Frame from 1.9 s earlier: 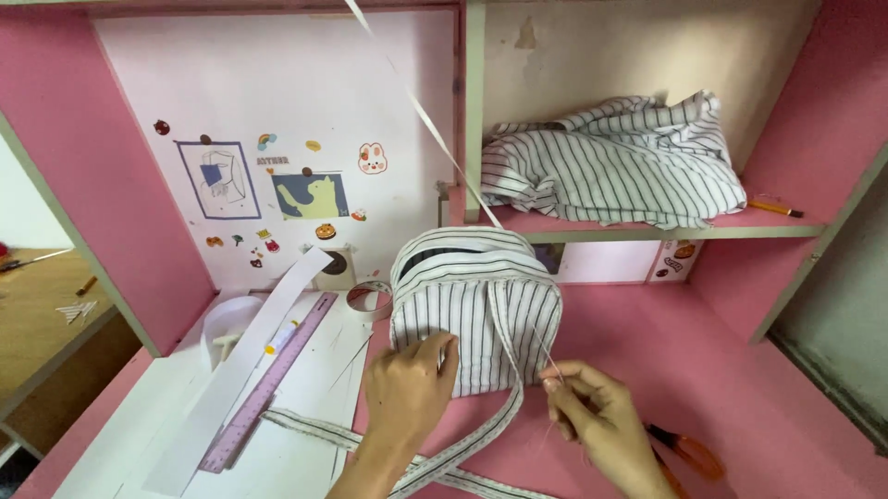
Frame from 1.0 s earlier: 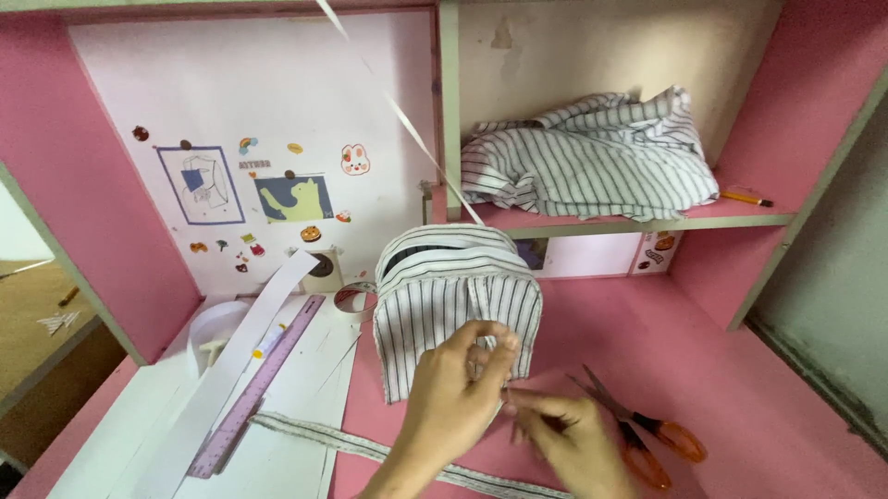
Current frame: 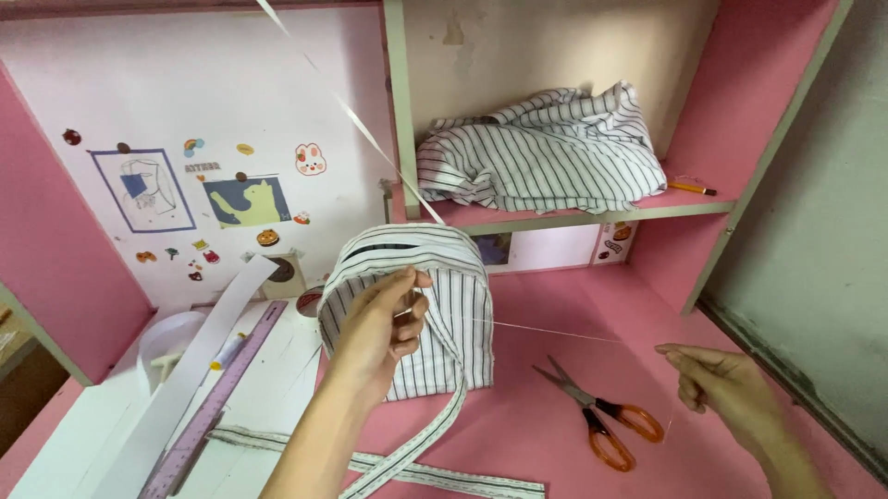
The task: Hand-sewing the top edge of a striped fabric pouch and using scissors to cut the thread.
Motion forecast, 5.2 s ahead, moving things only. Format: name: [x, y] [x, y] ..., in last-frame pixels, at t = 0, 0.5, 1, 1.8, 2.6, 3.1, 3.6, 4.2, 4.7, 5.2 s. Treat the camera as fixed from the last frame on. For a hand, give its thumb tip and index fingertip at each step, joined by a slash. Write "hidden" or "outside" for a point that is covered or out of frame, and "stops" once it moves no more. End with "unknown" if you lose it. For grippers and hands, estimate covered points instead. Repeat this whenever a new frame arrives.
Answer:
striped fabric pouch with straps: [416, 313] [416, 313] [416, 313] [422, 358] [437, 365] [423, 370] [421, 361] [438, 353] [429, 352] [410, 352]
needle with thread: [541, 330] [554, 341] [616, 362] hidden hidden hidden hidden hidden hidden hidden
left hand: [413, 272]/[431, 284] [407, 291]/[419, 307] [359, 345]/[365, 363] [325, 374]/[301, 399] [351, 375]/[351, 364] [380, 383]/[374, 377] [412, 395]/[393, 381] [351, 359]/[354, 351] [338, 373]/[356, 356] [358, 371]/[366, 356]
right hand: [674, 357]/[659, 349] [710, 363]/[696, 355] [671, 331]/[662, 328] [526, 369]/[519, 382] [515, 355]/[512, 370] [512, 409]/[501, 367] [515, 407]/[503, 377] [521, 367]/[515, 360] [517, 365]/[530, 340] [441, 407]/[442, 374]

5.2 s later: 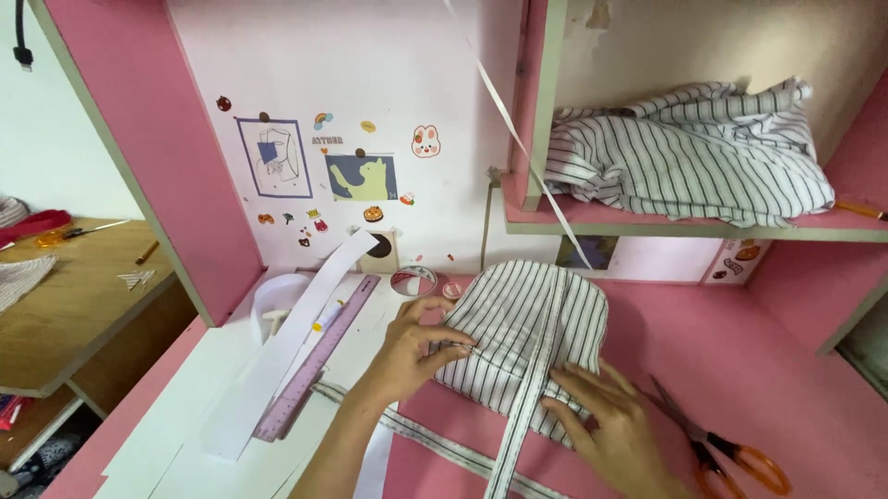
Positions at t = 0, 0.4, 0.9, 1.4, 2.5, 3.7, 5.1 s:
left hand: [467, 357]/[474, 343] [461, 356]/[462, 334] [438, 320]/[437, 328] [376, 432]/[353, 442] [461, 431]/[483, 370] [472, 371]/[485, 321] [418, 407]/[454, 386]
right hand: [547, 408]/[550, 374] [529, 386]/[527, 369] [531, 386]/[530, 368] [560, 374]/[554, 357] [577, 369]/[580, 350] [568, 376]/[567, 359] [552, 390]/[552, 373]

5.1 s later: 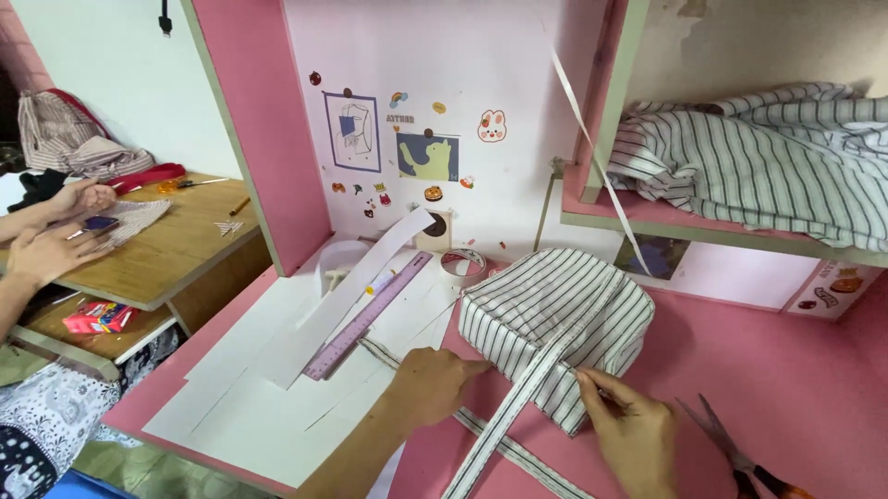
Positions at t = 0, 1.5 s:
left hand: [448, 378]/[486, 366] [479, 350]/[510, 331]

